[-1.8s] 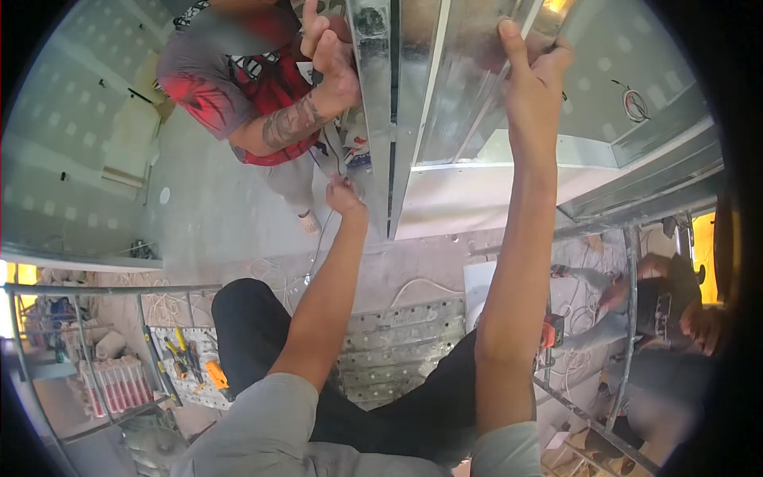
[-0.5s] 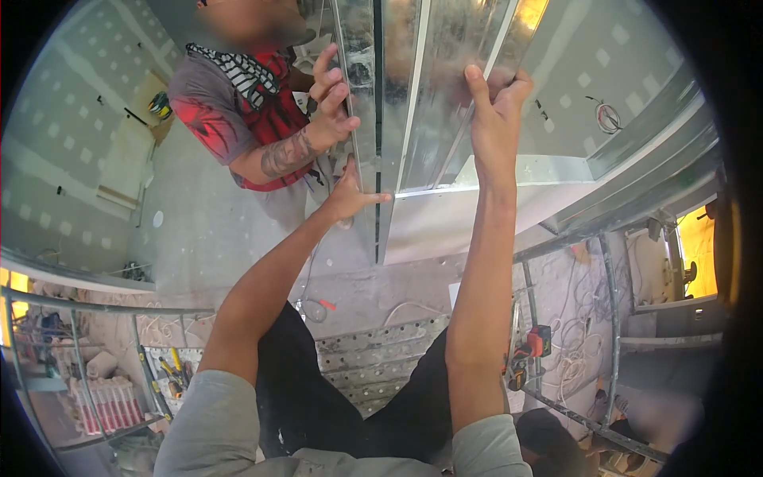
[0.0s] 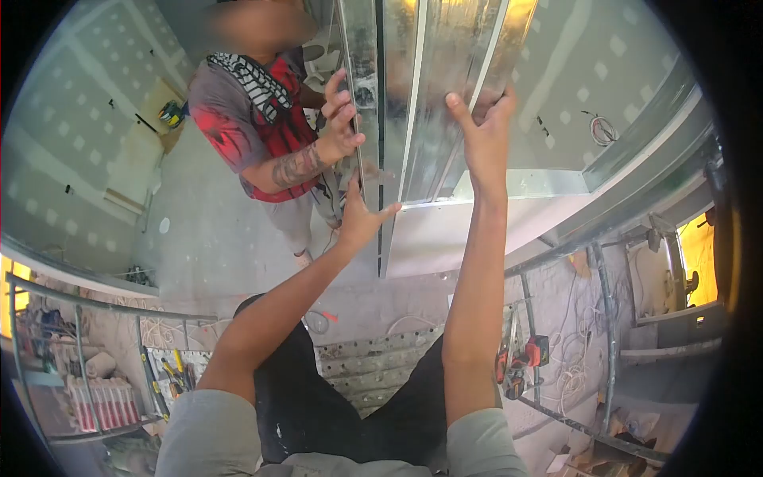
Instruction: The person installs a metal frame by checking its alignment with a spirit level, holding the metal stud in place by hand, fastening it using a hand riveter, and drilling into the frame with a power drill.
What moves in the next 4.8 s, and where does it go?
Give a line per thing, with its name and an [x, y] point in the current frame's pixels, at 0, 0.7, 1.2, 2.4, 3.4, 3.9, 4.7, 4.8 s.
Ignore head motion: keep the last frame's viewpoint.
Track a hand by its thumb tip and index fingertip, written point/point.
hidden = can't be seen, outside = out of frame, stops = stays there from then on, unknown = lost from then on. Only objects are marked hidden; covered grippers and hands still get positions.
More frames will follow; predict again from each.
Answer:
left hand: [399, 209]/[359, 170] [397, 188]/[357, 160] [397, 194]/[354, 173] [353, 158]/[371, 164] [359, 162]/[372, 169] [348, 141]/[366, 144] [355, 164]/[370, 171] [348, 166]/[365, 170]

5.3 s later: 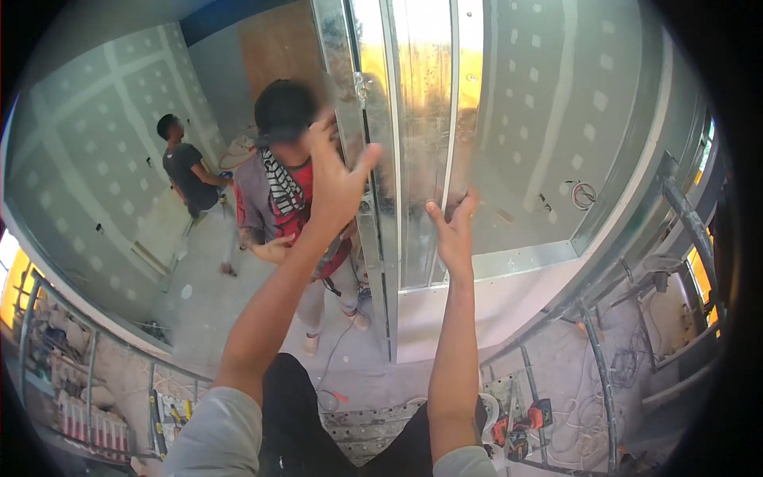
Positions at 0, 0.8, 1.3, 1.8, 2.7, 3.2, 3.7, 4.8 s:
left hand: [373, 151]/[327, 117] [298, 54]/[295, 42] outside outside unknown
right hand: [430, 202]/[461, 179] [428, 203]/[464, 179] [430, 202]/[466, 178] [429, 207]/[464, 181] [429, 204]/[463, 179] [430, 204]/[464, 181] [427, 204]/[459, 186] [431, 201]/[449, 196]

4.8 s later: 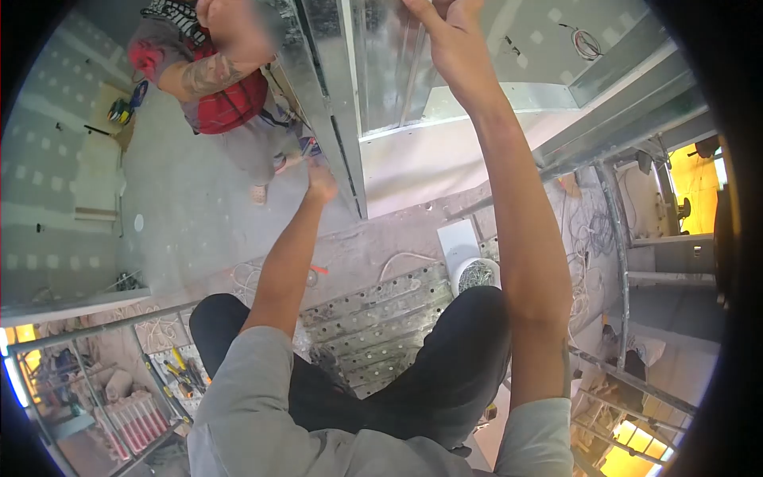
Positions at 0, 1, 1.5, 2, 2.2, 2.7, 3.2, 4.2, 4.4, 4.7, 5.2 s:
left hand: [308, 151]/[330, 147] [338, 179]/[344, 178] [344, 207]/[338, 197] [336, 200]/[340, 193] [337, 199]/[340, 193] [302, 239]/[300, 233] [260, 250]/[272, 250] [321, 171]/[310, 149] [196, 70]/[197, 39] unknown
right hand: outside outside outside/[430, 4] outside outside outside outside outside outside outside outside

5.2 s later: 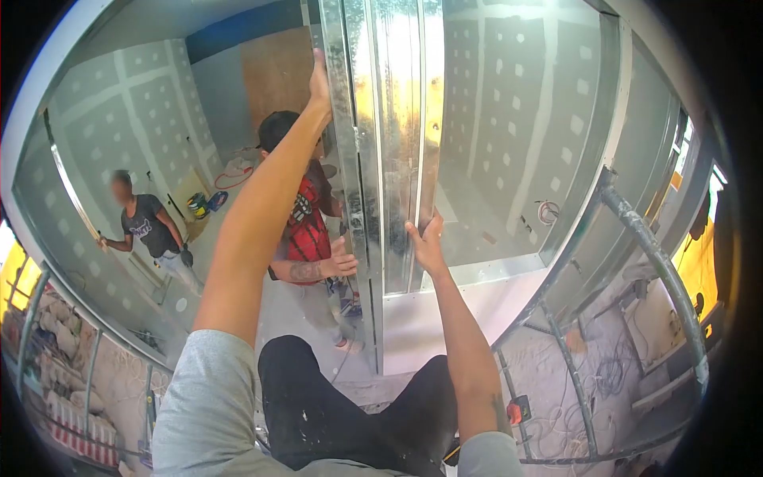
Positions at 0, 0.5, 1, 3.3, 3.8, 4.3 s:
left hand: [314, 49]/[351, 53] [325, 58]/[342, 60] [365, 80]/[337, 70] unknown

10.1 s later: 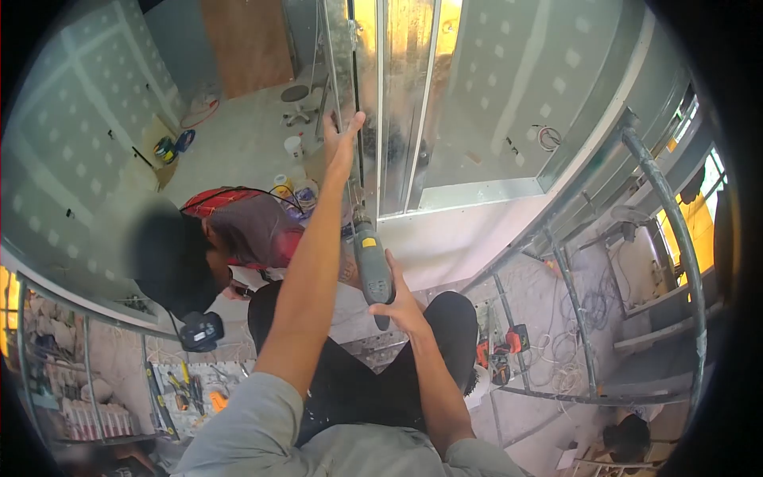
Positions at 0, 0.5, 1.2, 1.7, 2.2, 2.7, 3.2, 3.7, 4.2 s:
left hand: [365, 111]/[337, 104] [368, 132]/[349, 122] [375, 146]/[354, 130] [377, 145]/[353, 131] [377, 146]/[355, 133] [378, 145]/[352, 128] [375, 148]/[351, 130] [378, 145]/[354, 130] [383, 141]/[358, 127]
right hand: [366, 301]/[387, 253] [367, 290]/[398, 262] [361, 286]/[388, 260] [373, 290]/[398, 266] [368, 289]/[396, 263] [359, 286]/[384, 261] [364, 285]/[390, 260] [365, 286]/[392, 259] [371, 281]/[399, 252]

